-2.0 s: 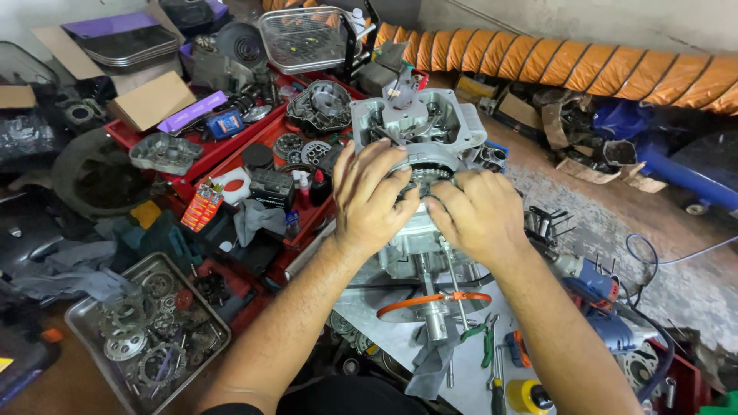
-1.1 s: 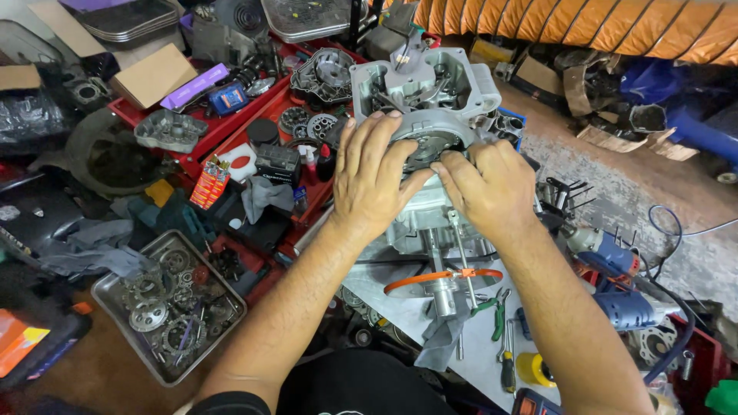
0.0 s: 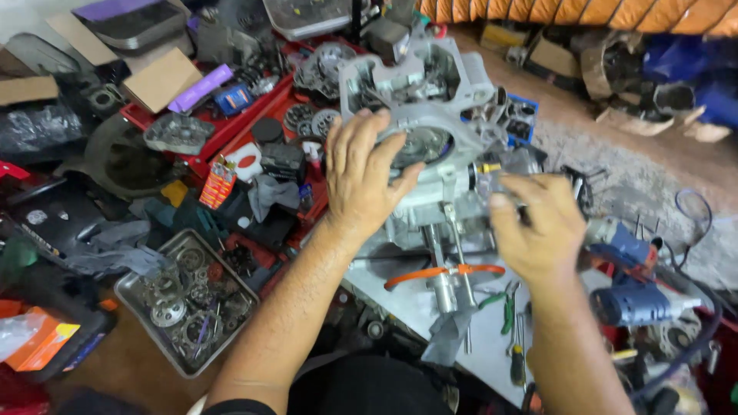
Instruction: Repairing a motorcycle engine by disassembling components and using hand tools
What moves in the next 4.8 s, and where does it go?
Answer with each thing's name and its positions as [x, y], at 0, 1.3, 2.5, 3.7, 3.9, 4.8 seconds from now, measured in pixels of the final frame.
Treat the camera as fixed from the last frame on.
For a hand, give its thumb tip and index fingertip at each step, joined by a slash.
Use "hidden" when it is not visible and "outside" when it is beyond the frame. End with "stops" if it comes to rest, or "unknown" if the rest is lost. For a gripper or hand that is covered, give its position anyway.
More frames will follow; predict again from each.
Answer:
camshaft sprocket: [420, 146] [377, 154] [411, 142] [403, 143] stops
left hand: [423, 159]/[401, 133] [404, 148]/[358, 120] [405, 149]/[390, 134] [395, 161]/[386, 141] [397, 162]/[389, 142] [405, 158]/[390, 134]
right hand: [501, 193]/[501, 181] [500, 268]/[501, 262] [495, 248]/[495, 236] [432, 126]/[433, 127] [424, 128]/[422, 129] [427, 140]/[423, 131]

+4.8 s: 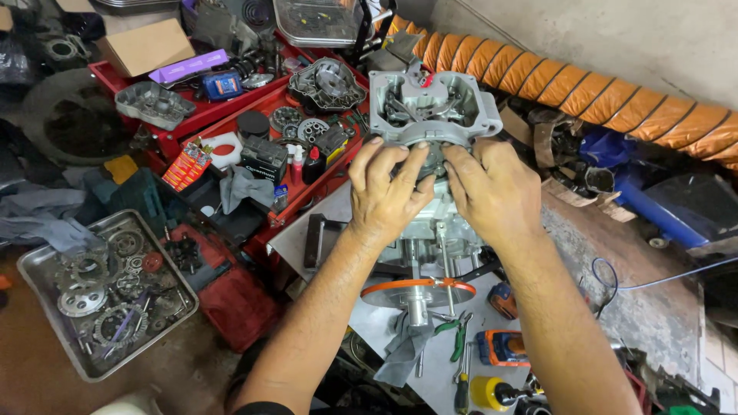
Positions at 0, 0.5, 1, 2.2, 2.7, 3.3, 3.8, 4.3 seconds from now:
orange-rimmed degree wheel: [417, 292] [417, 292] [417, 292] [428, 293] [433, 296] [423, 297] [415, 293] [414, 291]
right hand: [454, 161]/[452, 152] [459, 165]/[455, 160] [459, 166]/[456, 161] [476, 291]/[472, 286] [473, 289]/[467, 285] stops

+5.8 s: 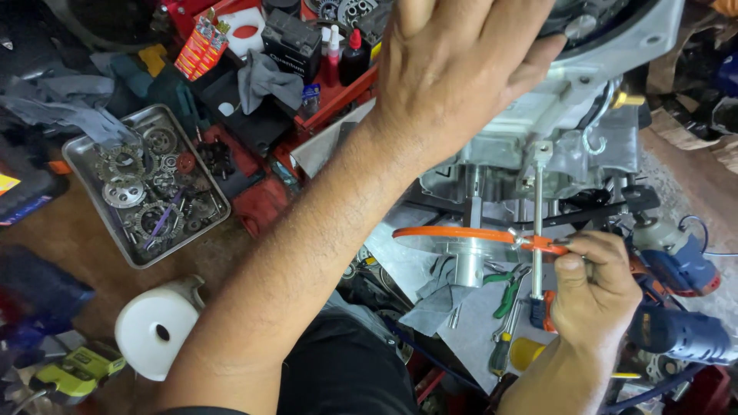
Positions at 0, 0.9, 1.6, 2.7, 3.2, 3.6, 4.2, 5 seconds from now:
right hand: [566, 254]/[570, 244] [624, 207]/[643, 181] [555, 18]/[563, 2] [581, 10]/[589, 31] [571, 16]/[577, 40] [566, 22]/[569, 46] [588, 4]/[577, 27] outside/[576, 2]

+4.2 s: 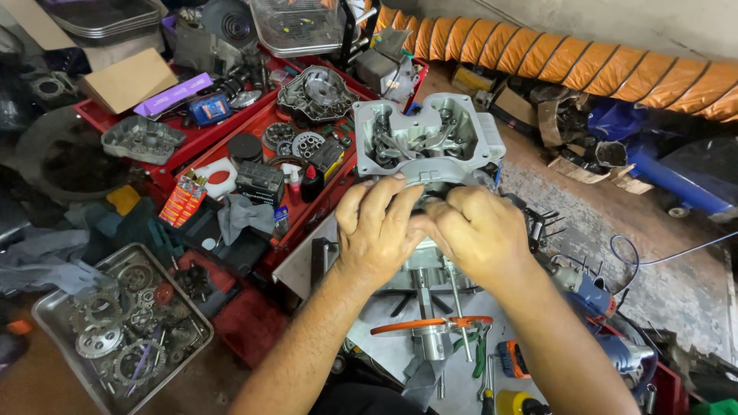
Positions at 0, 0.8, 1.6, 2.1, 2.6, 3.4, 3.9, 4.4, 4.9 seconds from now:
right hand: [436, 208]/[437, 213] [442, 208]/[431, 208] [436, 211]/[440, 215] [432, 205]/[442, 206] [434, 198]/[442, 214] [431, 202]/[440, 206] [440, 200]/[447, 211] [457, 205]/[458, 209] [452, 206]/[452, 205]

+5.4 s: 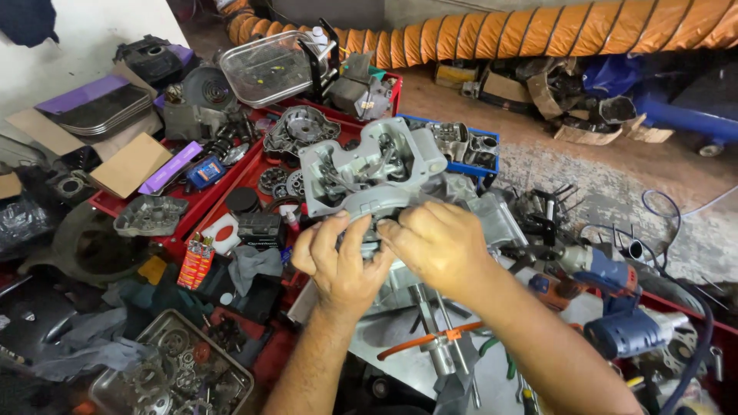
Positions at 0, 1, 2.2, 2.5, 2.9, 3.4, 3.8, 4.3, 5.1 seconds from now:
left hand: [379, 228]/[365, 221] [421, 303]/[404, 261] [424, 296]/[400, 235] [422, 296]/[397, 236] [421, 295]/[396, 236] [426, 302]/[400, 236] [416, 297]/[393, 235] [418, 307]/[398, 242] [418, 308]/[401, 243]
right hand: [389, 239]/[388, 232] [465, 226]/[452, 204] [457, 223]/[440, 206] [457, 227]/[454, 225] [456, 226]/[459, 235] [453, 217]/[462, 243] [450, 225]/[458, 235] [451, 227]/[462, 245] [455, 223]/[469, 249]

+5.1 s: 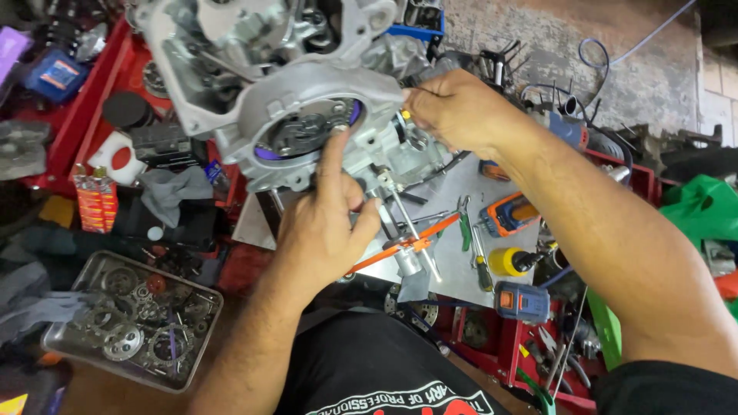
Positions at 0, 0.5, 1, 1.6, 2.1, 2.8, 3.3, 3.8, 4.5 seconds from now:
yellow and black screwdriver: [481, 263] [481, 263] [481, 263] [481, 263] [481, 263] [481, 263] [481, 263] [482, 263] [458, 350]
left hand: [370, 207]/[337, 131] [331, 93]/[315, 87] [318, 99]/[319, 52] [326, 109]/[316, 54] [317, 90]/[314, 54] [361, 132]/[303, 53] [290, 236]/[221, 216] [332, 312]/[308, 283] [446, 373]/[444, 349]
right hand: [403, 95]/[422, 127] [414, 101]/[428, 114] [409, 97]/[425, 113] [405, 97]/[429, 118] [400, 93]/[423, 123] [449, 106]/[450, 108] [471, 292]/[489, 273] [478, 286]/[492, 273] [448, 371]/[454, 352]

